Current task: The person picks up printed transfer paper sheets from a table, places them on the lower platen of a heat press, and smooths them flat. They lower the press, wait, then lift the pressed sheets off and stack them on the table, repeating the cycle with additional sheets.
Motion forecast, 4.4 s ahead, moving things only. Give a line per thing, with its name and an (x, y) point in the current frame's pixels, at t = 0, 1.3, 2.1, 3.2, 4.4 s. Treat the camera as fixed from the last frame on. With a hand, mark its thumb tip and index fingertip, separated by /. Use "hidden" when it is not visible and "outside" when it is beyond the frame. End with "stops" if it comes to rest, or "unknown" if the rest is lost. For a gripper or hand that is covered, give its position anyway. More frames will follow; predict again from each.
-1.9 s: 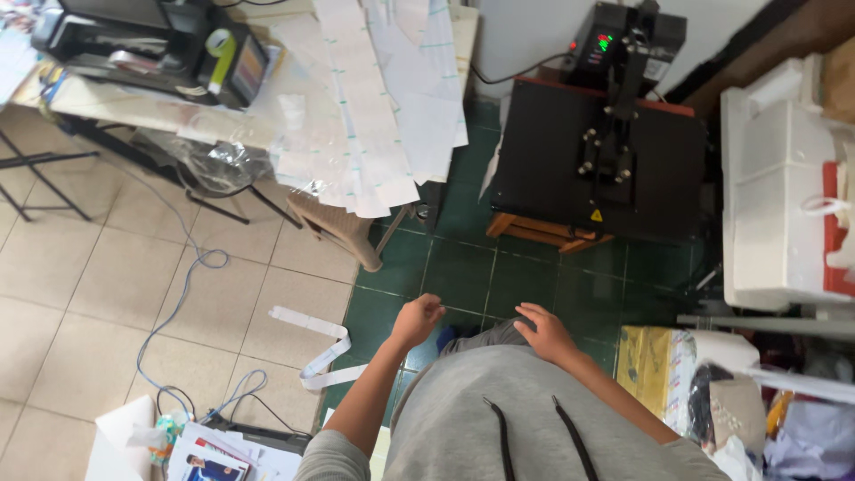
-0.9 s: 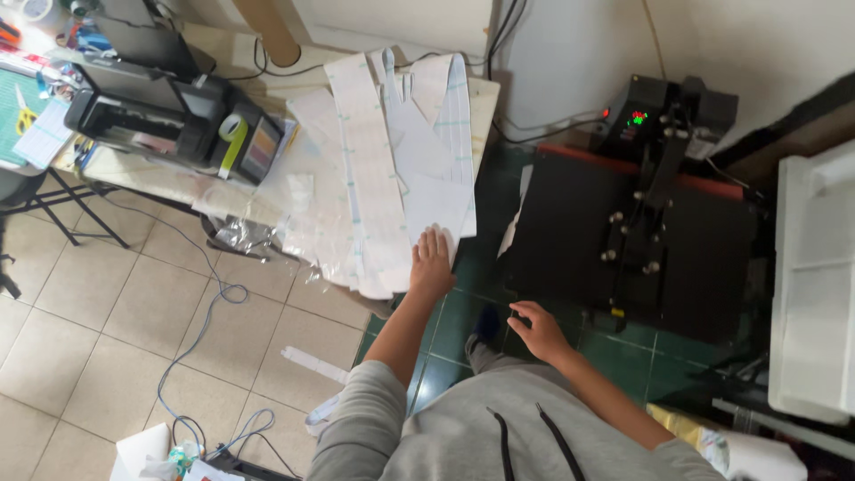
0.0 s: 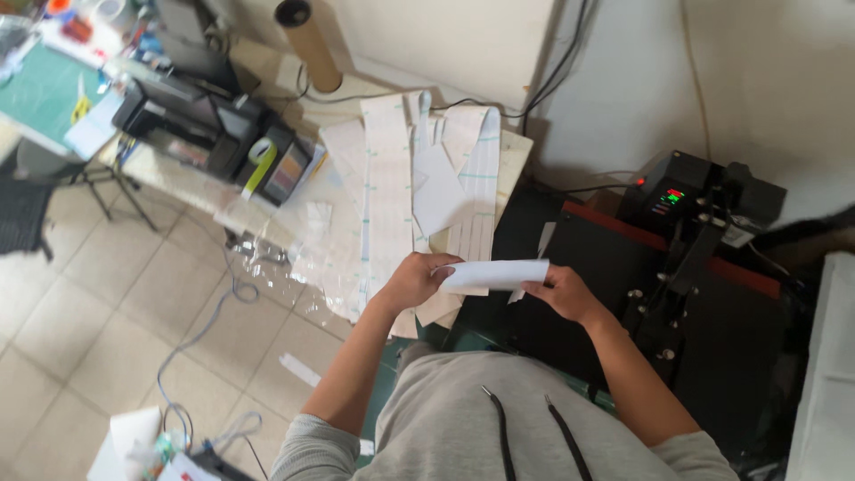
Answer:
white paper sheet: (494, 274) outside outside outside (789, 466)
left hand: (450, 274)/(461, 265) (490, 428)/(519, 406) outside (667, 432)/(664, 412) (665, 434)/(645, 400)
right hand: (523, 287)/(519, 275) outside outside outside (775, 444)/(766, 435)

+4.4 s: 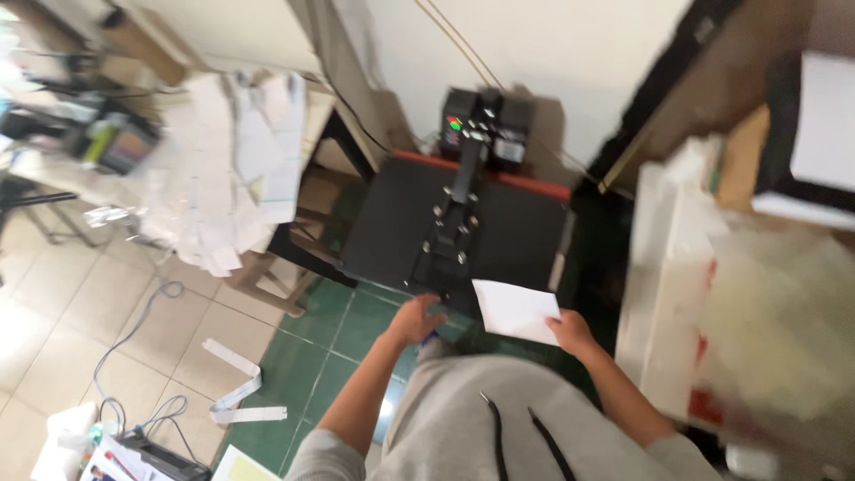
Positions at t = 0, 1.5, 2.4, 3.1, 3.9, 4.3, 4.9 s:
white paper sheet: (517, 311) (503, 308) (398, 251) (226, 241) (43, 281) (62, 254) (161, 181)
left hand: (448, 315)/(439, 293) (471, 313)/(471, 308) (379, 292)/(383, 282) (237, 298)/(249, 293) (105, 280)/(104, 276) (121, 255)/(120, 254) (187, 212)/(197, 212)
right hand: (536, 308)/(539, 306) (529, 308)/(521, 305) (376, 340)/(375, 349) (249, 361)/(233, 349) (158, 322)/(148, 306) (156, 296)/(158, 288) (218, 257)/(226, 273)

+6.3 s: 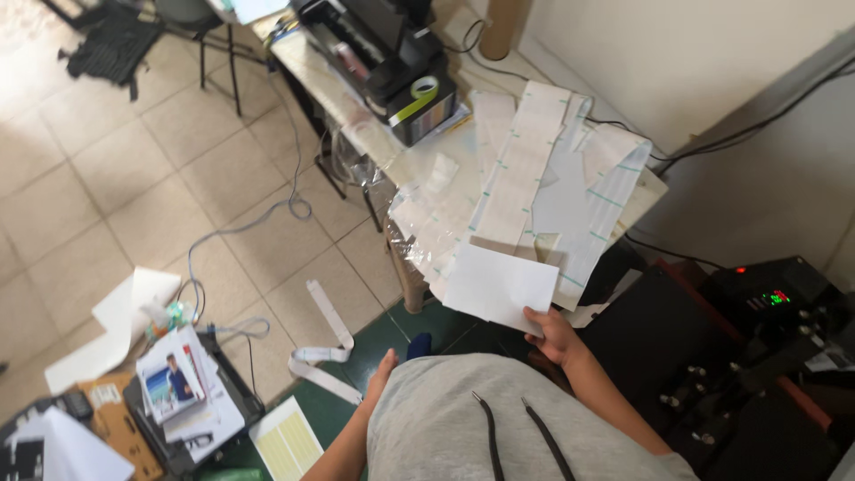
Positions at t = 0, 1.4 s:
white paper sheet: (500, 286) (513, 268)
left hand: (393, 337)/(407, 348) (494, 339)/(494, 340)
right hand: (524, 306)/(521, 302) (557, 446)/(546, 431)

